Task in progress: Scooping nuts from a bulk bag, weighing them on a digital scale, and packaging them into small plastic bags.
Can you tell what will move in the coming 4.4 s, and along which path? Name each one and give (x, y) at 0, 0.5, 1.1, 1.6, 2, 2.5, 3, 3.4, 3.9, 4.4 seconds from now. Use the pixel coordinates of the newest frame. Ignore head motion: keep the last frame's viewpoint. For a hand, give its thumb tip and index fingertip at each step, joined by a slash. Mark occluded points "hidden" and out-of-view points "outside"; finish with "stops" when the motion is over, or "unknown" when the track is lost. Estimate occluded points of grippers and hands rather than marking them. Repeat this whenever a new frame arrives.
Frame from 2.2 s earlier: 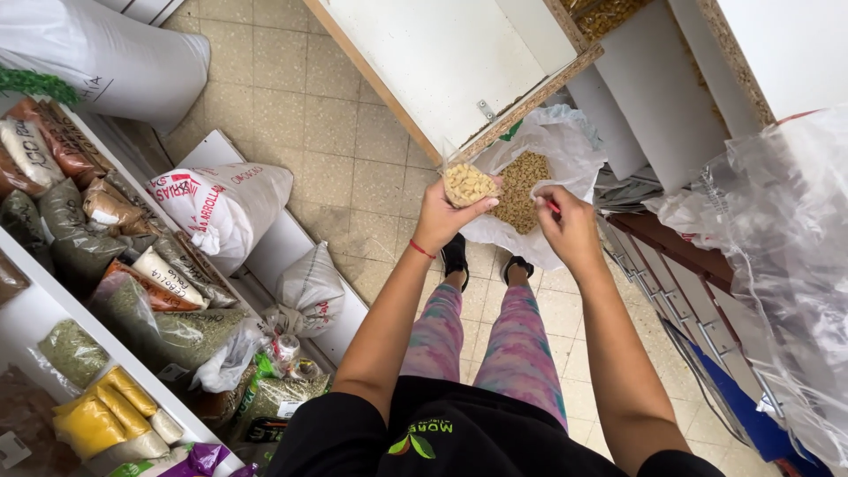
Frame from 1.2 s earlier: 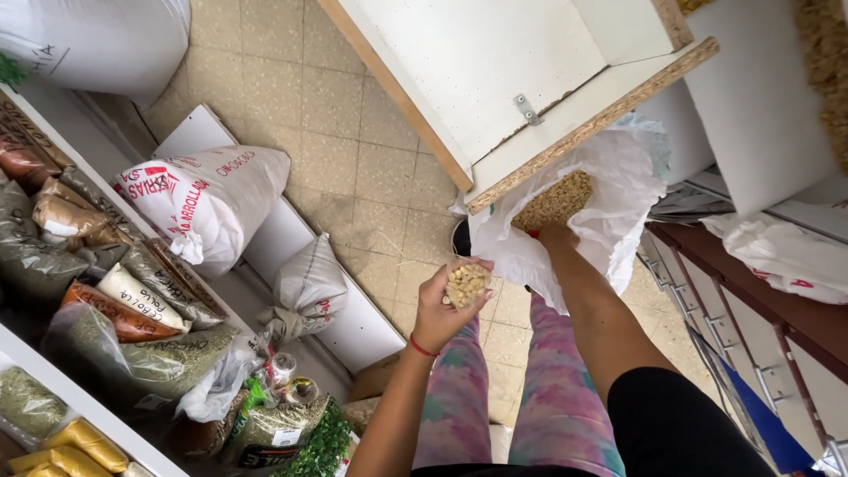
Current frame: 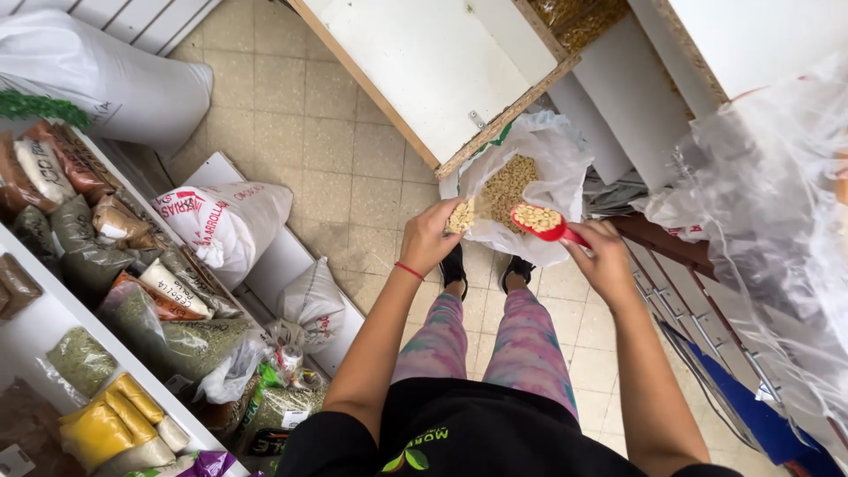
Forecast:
small clear bag of peanuts: (460, 216) (474, 220) (481, 233) (491, 226) (469, 227) (440, 261) (447, 235) (468, 233) (628, 316) outside
red plastic scoop: (543, 223) (541, 225) (508, 233) (526, 238) (554, 240) (490, 212) (503, 199) (533, 214) (734, 399) outside
left hand: (461, 232)/(463, 200) (469, 234)/(474, 206) (477, 244)/(484, 216) (493, 241)/(491, 208) (480, 242)/(467, 207) (465, 262)/(448, 238) (466, 238)/(451, 213) (481, 245)/(472, 211) (626, 347)/(639, 290) outside
right hand: (562, 242)/(564, 228) (574, 247)/(573, 226) (548, 239)/(543, 229) (561, 239)/(565, 232) (589, 254)/(583, 252) (497, 216)/(498, 210) (513, 211)/(517, 201) (546, 232)/(553, 216) (748, 438)/(766, 421) outside

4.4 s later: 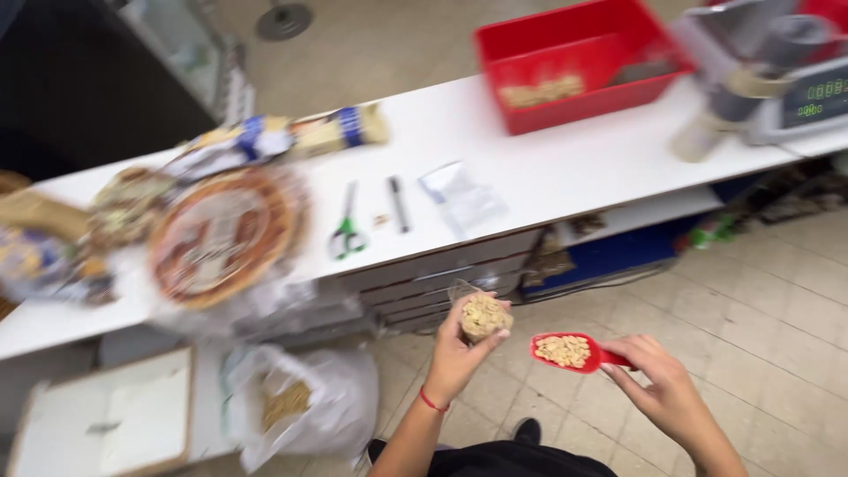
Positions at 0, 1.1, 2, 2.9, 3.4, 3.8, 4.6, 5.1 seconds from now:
small clear bag of peanuts: (482, 315) outside outside outside outside outside outside outside
red plastic scoop: (570, 351) outside outside outside outside outside (801, 144) (799, 173)
left hand: (506, 334)/(491, 299) outside outside outside outside outside outside outside
right hand: (602, 369)/(593, 349) outside outside outside outside outside outside/(818, 122) (845, 167)/(822, 146)

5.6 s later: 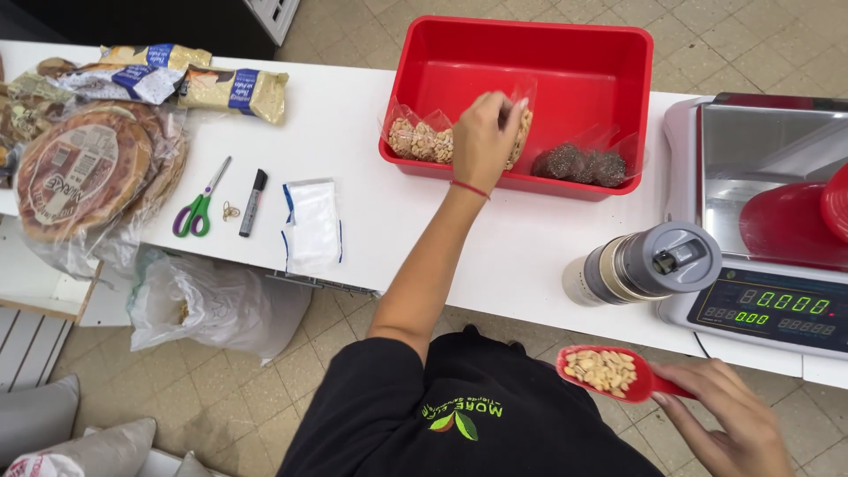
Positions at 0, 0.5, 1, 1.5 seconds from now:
small clear bag of peanuts: (517, 134) (499, 151) stops
red plastic scoop: (608, 372) (570, 358) (501, 327) (422, 253)
left hand: (522, 105)/(506, 125) (491, 155)/(481, 168) (428, 254)/(421, 243) (309, 243)/(312, 242)
right hand: (656, 402)/(653, 366) (615, 377)/(607, 343) (535, 344)/(532, 321) (441, 276)/(448, 259)

